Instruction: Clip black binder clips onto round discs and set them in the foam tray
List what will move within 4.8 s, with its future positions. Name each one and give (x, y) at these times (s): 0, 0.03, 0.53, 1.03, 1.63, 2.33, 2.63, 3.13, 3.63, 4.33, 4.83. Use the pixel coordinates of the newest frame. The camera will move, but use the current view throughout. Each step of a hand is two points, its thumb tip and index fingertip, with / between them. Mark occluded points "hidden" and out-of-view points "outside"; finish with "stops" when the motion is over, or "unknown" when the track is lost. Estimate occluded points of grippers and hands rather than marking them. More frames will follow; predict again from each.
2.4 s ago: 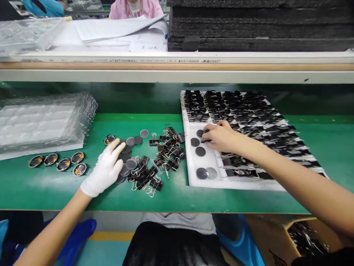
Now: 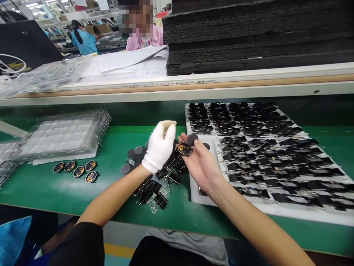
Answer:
round metal-rimmed case with orange insert: (184, 149) (186, 148) (179, 145) (173, 148) (182, 147) (183, 143) (190, 149) (181, 163) (181, 178) (190, 166) (189, 165)
dark round disc: (192, 140) (193, 138) (191, 140) (186, 143) (182, 146) (183, 143) (190, 149) (181, 163) (181, 177) (190, 166) (189, 165)
black binder clip: hidden hidden hidden hidden hidden hidden hidden (177, 152) (178, 158) (179, 166) (179, 169)
left hand: (177, 128)/(177, 127) (178, 131)/(177, 130) (181, 142)/(181, 140) (178, 132)/(179, 143) (179, 140)/(182, 133) (178, 146)/(177, 138) (162, 140)/(155, 142) (170, 141)/(162, 151) (171, 178)/(153, 175) (172, 173)/(156, 179) (172, 175)/(156, 181)
right hand: (194, 138)/(189, 135) (195, 137)/(190, 134) (193, 143)/(185, 135) (184, 156)/(172, 138) (183, 144)/(181, 138) (184, 144)/(184, 140) (188, 145)/(188, 144) (180, 163)/(178, 159) (178, 182)/(175, 177) (186, 165)/(184, 162) (184, 168)/(182, 164)

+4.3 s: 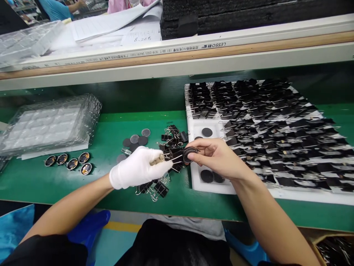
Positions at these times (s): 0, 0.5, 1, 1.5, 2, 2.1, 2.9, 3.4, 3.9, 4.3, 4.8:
round metal-rimmed case with orange insert: (190, 154) (190, 154) (192, 151) (185, 151) (196, 148) (209, 141) (196, 148) (188, 153) (191, 154) (197, 155) (215, 147)
dark round disc: (190, 154) (190, 154) (187, 153) (185, 151) (196, 147) (208, 140) (194, 147) (185, 151) (194, 149) (201, 147) (209, 145)
black binder clip: (178, 156) (178, 159) (179, 153) (174, 150) (182, 146) (194, 140) hidden hidden hidden hidden (214, 148)
black binder clip: hidden hidden hidden hidden hidden hidden hidden (179, 141) (193, 152) (198, 154) (199, 139)
left hand: (171, 164)/(153, 170) (171, 166)/(153, 173) (171, 164)/(162, 164) (175, 150)/(167, 162) (166, 138)/(172, 135) (168, 131)/(166, 126) (186, 119)/(183, 131) (177, 102)/(177, 121) (189, 109)/(191, 113) (199, 118)/(195, 117) (201, 141)/(195, 127)
right hand: (186, 155)/(184, 151) (184, 157)/(181, 153) (192, 156)/(186, 155) (185, 157)/(182, 140) (190, 150)/(191, 143) (200, 142)/(202, 137) (176, 159)/(175, 149) (179, 157)/(176, 149) (180, 155)/(176, 155) (180, 157)/(183, 163) (199, 147)/(200, 151)

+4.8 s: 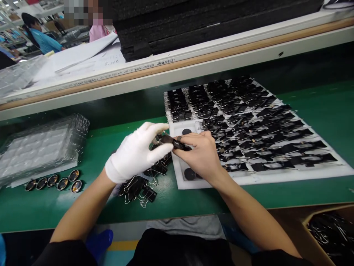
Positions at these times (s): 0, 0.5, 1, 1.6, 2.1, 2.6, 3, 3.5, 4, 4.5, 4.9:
round metal-rimmed case with orange insert: (180, 146) (182, 138) (184, 122) (185, 122) (181, 125) hidden hidden hidden hidden hidden hidden
round metal-rimmed case with orange insert: (76, 186) (76, 186) (76, 186) (76, 186) (76, 186) (73, 191) (91, 184) (132, 150) (154, 145) (164, 146) (161, 143)
dark round disc: (180, 145) (182, 137) (184, 122) (185, 122) hidden hidden hidden hidden hidden hidden hidden
dark round disc: (187, 132) hidden hidden hidden hidden (189, 140) (169, 157) (158, 152) (159, 144) (169, 146) (166, 142)
black binder clip: (185, 147) (187, 132) (188, 122) (189, 122) hidden hidden hidden hidden hidden hidden hidden
black binder clip: (169, 141) (175, 138) (179, 121) (180, 122) (178, 125) hidden hidden hidden hidden hidden hidden
left hand: (170, 142)/(166, 131) (171, 141)/(164, 142) (175, 124)/(170, 125) (178, 124)/(172, 123) (164, 124)/(161, 121) (78, 183)/(69, 183) (101, 180)/(90, 174) (136, 143)/(141, 143) (157, 144)/(163, 132) (149, 163)/(140, 162) (146, 156)/(143, 160)
right hand: (174, 148)/(175, 152) (186, 131)/(184, 128) (189, 139)/(185, 140) (188, 142)/(185, 142) (191, 143)/(185, 139) (183, 146)/(179, 135) (158, 164)/(156, 152) (160, 158)/(154, 151) (162, 154)/(157, 144) (161, 146)/(166, 138) (161, 142)/(163, 137)

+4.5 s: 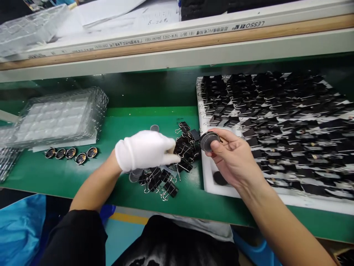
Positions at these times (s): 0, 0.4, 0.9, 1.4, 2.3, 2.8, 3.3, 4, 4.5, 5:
round metal-rimmed case with orange insert: (210, 143) (207, 138) (204, 157) (211, 149) (212, 156) (195, 176) (200, 152) (198, 159) (208, 148) (194, 167)
dark round disc: (210, 143) (207, 138) (204, 157) (209, 148) (202, 155) (193, 175) (199, 151) (198, 158) (207, 147) (192, 167)
black binder clip: hidden (182, 143) (195, 143) (201, 140) (196, 146) (187, 164) hidden hidden (217, 140) (200, 158)
black binder clip: hidden hidden hidden hidden hidden hidden (187, 150) (192, 164) (187, 161) (181, 158)
left hand: (179, 157)/(167, 153) (175, 148)/(169, 151) (189, 132)/(188, 135) (165, 149)/(153, 152) (161, 100)/(154, 117) (176, 172)/(163, 168) (174, 160)/(163, 163) (183, 173)/(175, 170) (184, 171)/(171, 172) (163, 144)/(160, 157)
right hand: (208, 142)/(210, 132) (208, 138)/(207, 132) (206, 157)/(203, 148) (212, 150)/(208, 140) (208, 155)/(200, 143) (194, 176)/(187, 167) (202, 156)/(199, 145) (200, 160)/(192, 152) (206, 148)/(208, 140) (193, 178)/(187, 156)

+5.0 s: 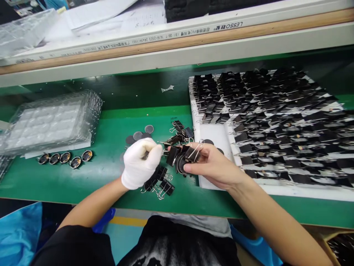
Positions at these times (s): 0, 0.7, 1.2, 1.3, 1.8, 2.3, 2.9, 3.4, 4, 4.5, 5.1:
round metal-rimmed case with orange insert: (184, 163) (182, 162) (187, 148) (186, 149) (190, 158) (221, 120) (220, 124) hidden hidden hidden hidden
round metal-rimmed case with orange insert: (87, 156) (87, 156) (87, 156) (87, 156) (87, 156) (87, 156) (87, 156) (87, 156) (85, 156) (146, 146) (192, 147)
dark round disc: (184, 163) (184, 162) (188, 148) (188, 149) (189, 157) (217, 120) hidden hidden hidden hidden hidden
dark round disc: hidden hidden hidden hidden hidden (208, 143) (209, 144) (207, 145) (201, 144) (194, 143) (202, 137)
black binder clip: (191, 154) (190, 157) (196, 140) (195, 144) (197, 155) (225, 121) hidden hidden hidden hidden hidden
black binder clip: (173, 155) (175, 155) (185, 135) (185, 135) (186, 153) (218, 116) hidden hidden hidden hidden hidden
black binder clip: hidden (180, 166) (181, 157) (180, 158) (177, 164) (210, 121) hidden hidden hidden hidden hidden
left hand: (155, 143)/(152, 156) (174, 173)/(156, 170) (175, 169)/(155, 176) (176, 170)/(157, 176) (180, 145)/(181, 169) (217, 124)/(209, 117) (170, 108)/(166, 106) (149, 145)/(145, 136) (96, 157)/(84, 154) (154, 152)/(142, 140) (196, 149)/(188, 139)
right hand: (185, 174)/(179, 153) (182, 173)/(181, 159) (185, 154)/(191, 139) (184, 160)/(189, 142) (191, 167)/(191, 144) (352, 109)/outside (223, 154)/(208, 148) (206, 148)/(206, 143) (193, 155)/(190, 142) (195, 149)/(191, 134) (192, 142)/(190, 137)

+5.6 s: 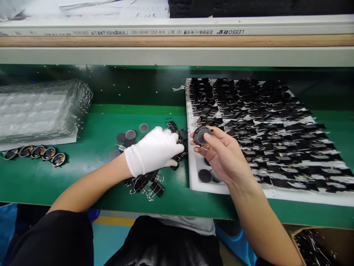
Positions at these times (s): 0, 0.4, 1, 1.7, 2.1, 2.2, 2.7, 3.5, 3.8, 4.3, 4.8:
round metal-rimmed case with orange insert: (202, 136) (212, 141) (198, 157) (212, 133) (208, 133) (208, 134) (219, 128) (194, 158) (192, 163) (214, 158) (220, 160)
dark round disc: (203, 135) (212, 141) (200, 157) (212, 133) (207, 133) (207, 133) (220, 127) (196, 158) (193, 162) (211, 158) (214, 159)
black binder clip: hidden hidden (190, 146) (196, 142) (197, 139) (197, 139) (216, 141) (187, 143) (185, 148) (227, 155) (230, 159)
black binder clip: hidden hidden hidden hidden hidden hidden hidden hidden (182, 161) (198, 162) (203, 161)
left hand: (177, 162)/(173, 152) (184, 150)/(173, 152) (186, 156)/(158, 154) (188, 149)/(166, 155) (191, 146)/(175, 158) (190, 146)/(174, 157) (173, 152)/(160, 157) (182, 149)/(156, 153) (183, 157)/(155, 158) (185, 168)/(161, 168) (194, 152)/(181, 173)
right hand: (202, 132)/(199, 131) (211, 140)/(208, 132) (196, 162)/(194, 153) (213, 131)/(212, 130) (209, 132)/(205, 131) (208, 132)/(205, 130) (224, 125)/(220, 129) (193, 159)/(190, 150) (191, 165)/(187, 157) (211, 159)/(208, 151) (215, 165)/(210, 160)

